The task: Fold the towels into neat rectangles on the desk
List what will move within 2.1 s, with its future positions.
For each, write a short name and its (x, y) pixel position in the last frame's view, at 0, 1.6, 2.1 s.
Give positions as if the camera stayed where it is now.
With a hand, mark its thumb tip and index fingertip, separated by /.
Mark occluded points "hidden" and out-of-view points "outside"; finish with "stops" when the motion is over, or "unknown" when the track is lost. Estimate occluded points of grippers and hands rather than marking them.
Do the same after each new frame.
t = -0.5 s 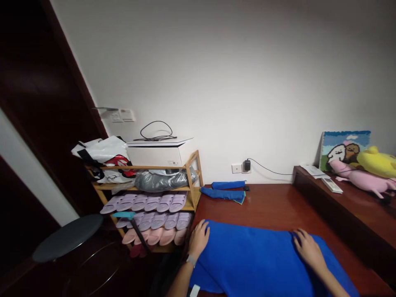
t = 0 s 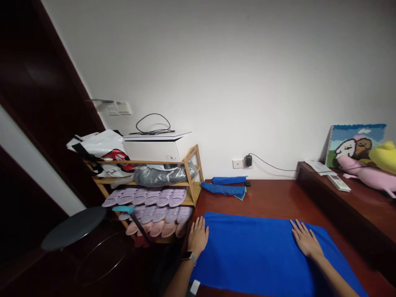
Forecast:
right hand: (293, 231)/(291, 221) (306, 224)/(306, 215) (305, 225)/(306, 216)

